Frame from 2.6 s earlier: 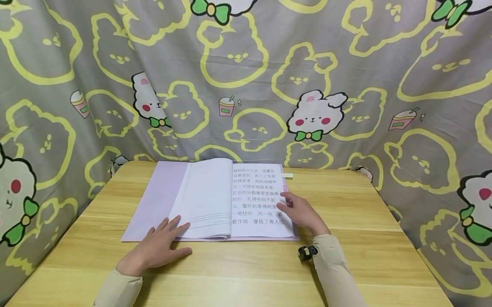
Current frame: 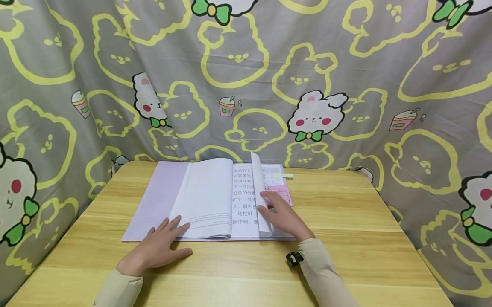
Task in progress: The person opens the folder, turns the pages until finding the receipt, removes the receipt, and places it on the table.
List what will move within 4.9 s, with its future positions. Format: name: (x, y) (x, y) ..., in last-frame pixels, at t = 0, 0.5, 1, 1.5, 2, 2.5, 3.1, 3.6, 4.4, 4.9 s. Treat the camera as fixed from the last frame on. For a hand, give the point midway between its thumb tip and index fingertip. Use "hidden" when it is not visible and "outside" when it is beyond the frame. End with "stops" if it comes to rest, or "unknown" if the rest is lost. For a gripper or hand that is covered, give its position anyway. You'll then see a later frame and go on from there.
white page with printed text: (257, 194) (253, 194) (247, 193) (240, 193) (234, 194) (227, 196) (219, 199) (210, 199) (206, 198) (206, 198)
right hand: (259, 201) (255, 204) (252, 207) (247, 210) (242, 214) (237, 219) (232, 222) (228, 226) (226, 230) (251, 210)

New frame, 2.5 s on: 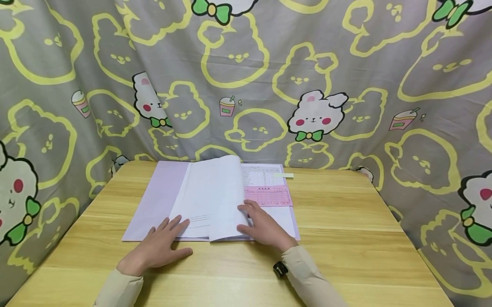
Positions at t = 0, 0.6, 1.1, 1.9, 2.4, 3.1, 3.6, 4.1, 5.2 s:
white page with printed text: (227, 196) (219, 199) (211, 198) (206, 197) stops
right hand: (238, 219) (232, 222) (228, 226) (226, 230) (251, 210) (294, 189) (294, 195) (292, 199) (293, 199)

